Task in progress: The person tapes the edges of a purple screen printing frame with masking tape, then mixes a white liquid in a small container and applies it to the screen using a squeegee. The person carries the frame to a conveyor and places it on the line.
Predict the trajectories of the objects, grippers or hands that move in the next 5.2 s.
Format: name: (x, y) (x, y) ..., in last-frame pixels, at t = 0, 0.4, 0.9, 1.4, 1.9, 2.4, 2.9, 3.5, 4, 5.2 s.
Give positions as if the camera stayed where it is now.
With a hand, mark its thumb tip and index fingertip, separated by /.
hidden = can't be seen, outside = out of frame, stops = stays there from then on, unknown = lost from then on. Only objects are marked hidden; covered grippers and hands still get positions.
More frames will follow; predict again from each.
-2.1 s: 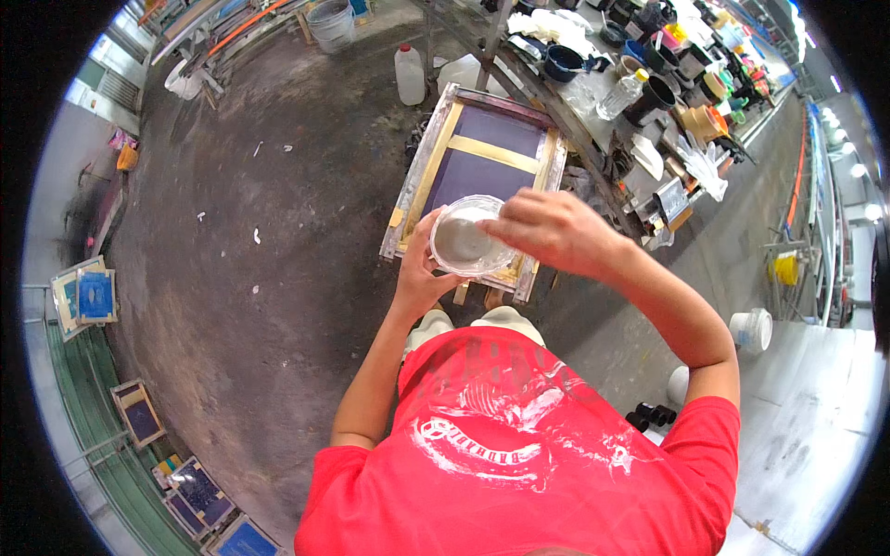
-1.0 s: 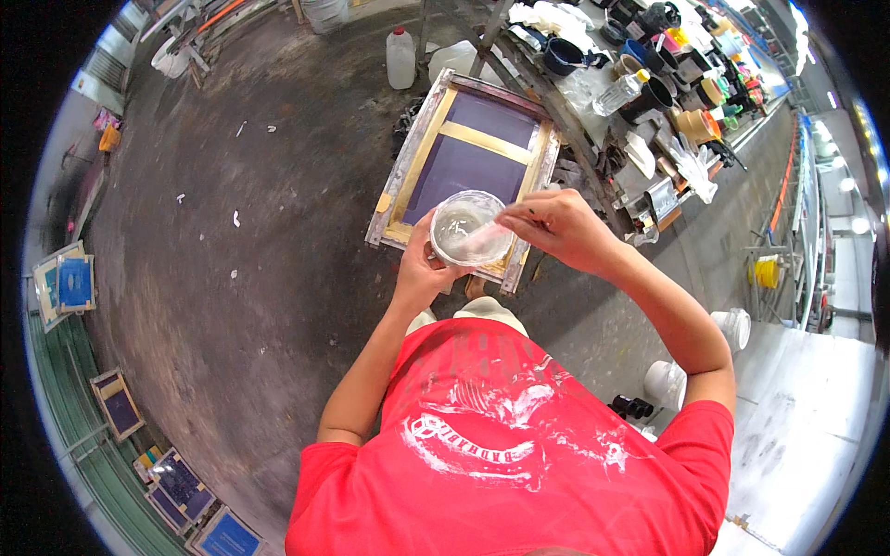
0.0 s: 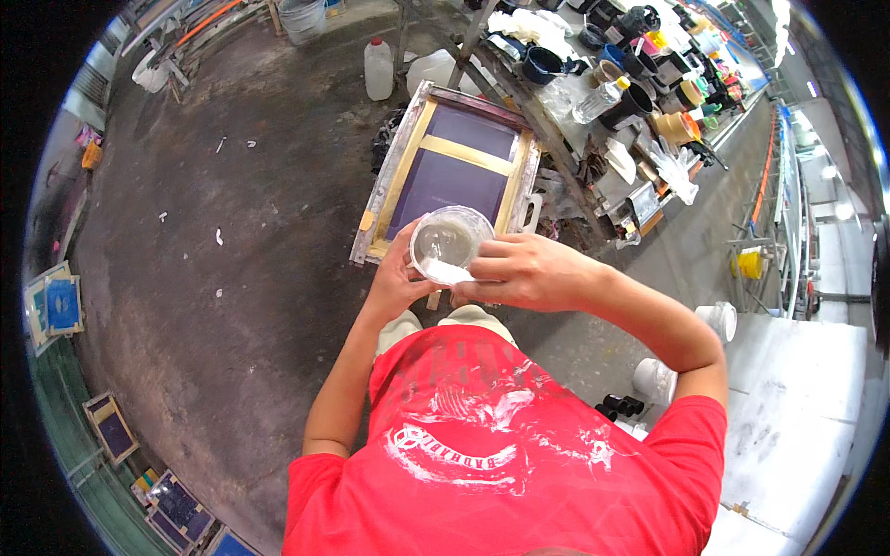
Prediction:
clear plastic cup: (452, 245) (467, 258) (488, 235) (523, 238) (516, 224) (484, 228) (490, 199) (515, 226) (522, 215) (485, 211)
pale pink stirring stick: (446, 272) (476, 241) (522, 216) (537, 232) (518, 200) (479, 201) (488, 172) (519, 198) (527, 187) (484, 183)
clear bottle with yellow cap: (599, 100) (599, 100) (599, 100) (599, 100) (599, 100) (600, 107) (585, 199) (575, 214) (597, 207) (620, 120)
left hand: (447, 285)/(425, 219) (453, 296)/(442, 224) (486, 274)/(462, 213) (519, 271)/(502, 213) (520, 259)/(496, 206) (492, 264)/(459, 214) (493, 237)/(461, 183) (512, 260)/(494, 198) (519, 249)/(498, 189) (489, 247)/(460, 196)
right hand: (496, 293)/(459, 283) (524, 257)/(487, 242) (554, 227)/(549, 216) (569, 229)/(560, 219) (576, 126)/(584, 117) (586, 100)/(604, 106) (588, 221)/(591, 184) (596, 242)/(602, 203) (611, 235)/(616, 194) (592, 134)/(595, 133)

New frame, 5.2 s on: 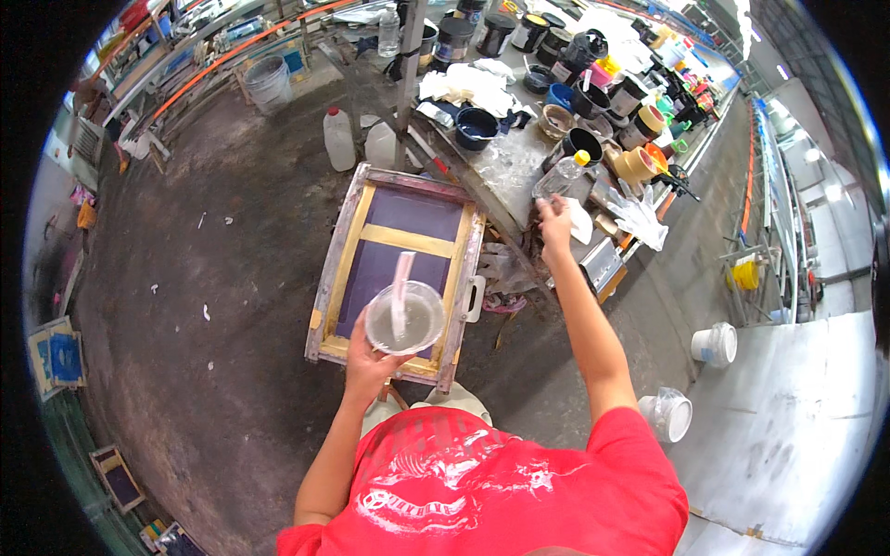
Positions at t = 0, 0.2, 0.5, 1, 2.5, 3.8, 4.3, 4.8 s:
clear plastic cup: (405, 318) (423, 329) (395, 331) (369, 343) (399, 339) (397, 341) (411, 348) (399, 343)
pale pink stirring stick: (400, 289) (425, 300) (398, 356) (392, 347) (395, 322) (414, 352) (406, 342) (413, 330)
left hand: (411, 356)/(378, 306) (421, 363)/(392, 307) (400, 366)/(374, 313) (377, 384)/(348, 327) (400, 373)/(372, 323) (406, 374)/(378, 327) (413, 378)/(389, 332) (404, 374)/(377, 328)
right hand: (532, 198)/(539, 193) (447, 267)/(440, 243) (422, 356)/(411, 341) (423, 351)/(412, 345) (430, 323)/(424, 315) (437, 342)/(428, 334) (436, 342)/(429, 332) (440, 335)/(432, 325)

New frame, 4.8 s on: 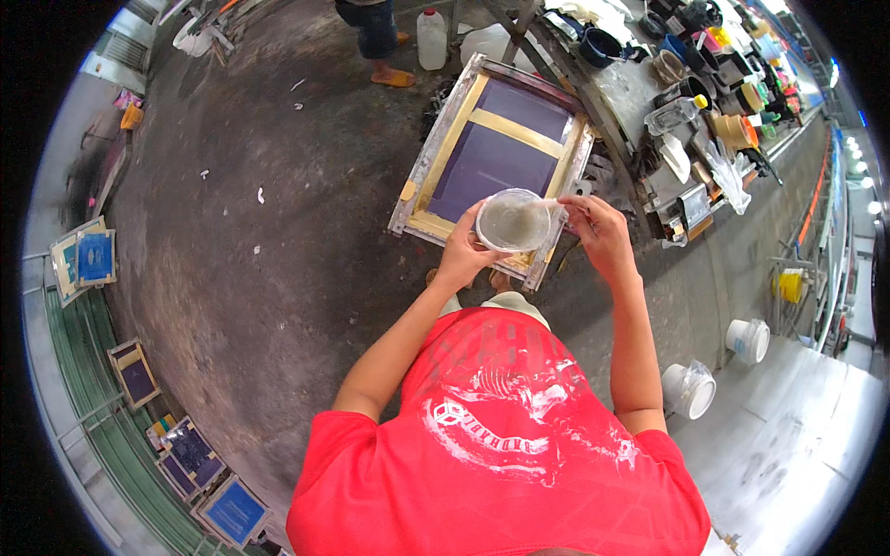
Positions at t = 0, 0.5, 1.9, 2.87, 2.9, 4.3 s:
clear plastic cup: (513, 221) (509, 221) (507, 240) (490, 222) (491, 224) (473, 209)
pale pink stirring stick: (542, 204) (519, 231) (502, 239) (499, 233) (495, 234) (523, 237)
left hand: (511, 254)/(491, 202) (505, 254)/(488, 202) (499, 266)/(486, 220) (480, 251)/(471, 207) (482, 252)/(473, 207) (451, 229)/(474, 196)
right hand: (569, 215)/(563, 204) (555, 229)/(548, 218) (531, 263)/(525, 245) (536, 239)/(528, 227) (533, 237)/(525, 226) (561, 259)/(560, 247)

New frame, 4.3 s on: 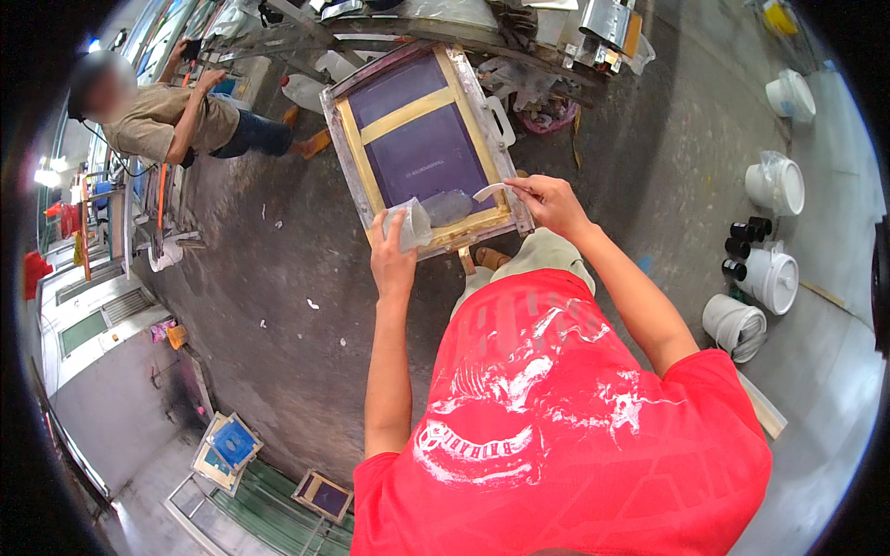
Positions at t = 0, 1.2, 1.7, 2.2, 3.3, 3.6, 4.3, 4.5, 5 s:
clear plastic cup: (407, 225) (433, 215) (412, 218) (415, 216) outside outside outside outside outside
pale pink stirring stick: (491, 189) (464, 179) (432, 192) (417, 200) outside stops
metal-handled squeegee: (610, 24) (610, 24) (610, 24) (610, 24) (600, 32) (586, 32) (481, 183) (489, 203) (492, 190)
left hand: (415, 246)/(404, 211) (430, 243)/(441, 200) (418, 241)/(391, 201) (430, 239)/(394, 216) (474, 79)/(455, 77) (525, 95)/(504, 84) (482, 210)/(465, 196) (491, 235)/(474, 220) (493, 220)/(476, 206)
right hand: (520, 192)/(510, 182) (483, 187)/(471, 177) (453, 202)/(438, 198) (421, 193)/(408, 176) (621, 53)/(622, 57) (617, 50)/(616, 54) (440, 30)/outside (450, 60)/(450, 19) (438, 69)/(424, 44)

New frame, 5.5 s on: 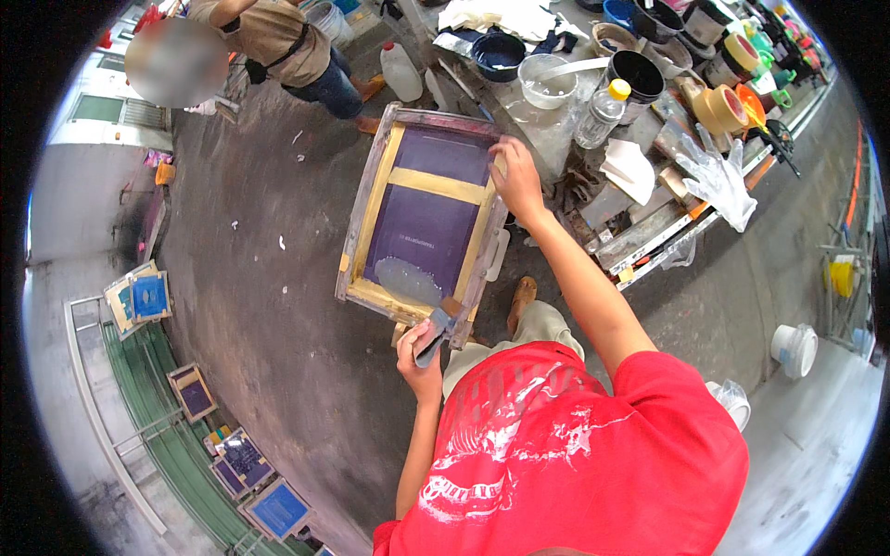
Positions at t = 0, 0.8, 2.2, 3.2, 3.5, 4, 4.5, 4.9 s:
metal-handled squeegee: (437, 331) (304, 413) (162, 310) (173, 77) (203, 31) outside outside outside
purple screen printing frame: (427, 220) (430, 220) (183, 253) (224, 40) (256, 4) outside outside outside
left hand: (435, 338)/(426, 328) (296, 413)/(314, 405) (162, 313)/(170, 314) (171, 77)/(179, 79) (202, 32)/(206, 38) outside outside outside
right hand: (493, 167)/(496, 154) (497, 237)/(502, 233) (178, 208)/(185, 198) (235, 34)/(246, 25) outside outside outside outside

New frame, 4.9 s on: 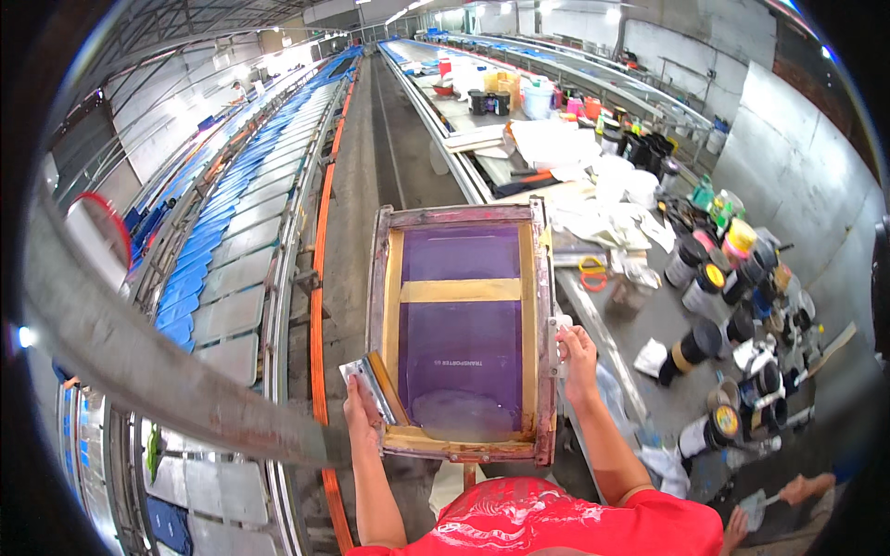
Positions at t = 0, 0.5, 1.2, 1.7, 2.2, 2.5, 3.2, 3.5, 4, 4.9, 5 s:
metal-handled squeegee: (374, 391) (330, 258) (334, 176) (332, 135) (342, 110) (341, 108) (342, 93) (345, 87) (341, 89) (349, 74) (349, 75)
purple screen printing frame: (460, 329) (396, 205) (376, 144) (368, 114) (372, 98) (369, 94) (368, 82) (370, 76) (364, 75) (367, 66) (367, 66)
left hand: (347, 376)/(363, 376) (316, 246)/(326, 256) (324, 167)/(330, 178) (325, 127)/(328, 137) (337, 105)/(338, 112) (337, 102)/(339, 109) (340, 87)/(341, 93) (342, 81)/(343, 87) (337, 84)/(338, 88) (346, 71)/(348, 74) (346, 71)/(347, 75)
right hand: (562, 327)/(562, 337) (466, 205)/(469, 212) (417, 136)/(419, 138) (405, 107)/(402, 109) (401, 96)/(399, 98) (398, 89)/(397, 92) (387, 81)/(386, 83) (385, 73)/(385, 75) (380, 70)/(380, 71) stops

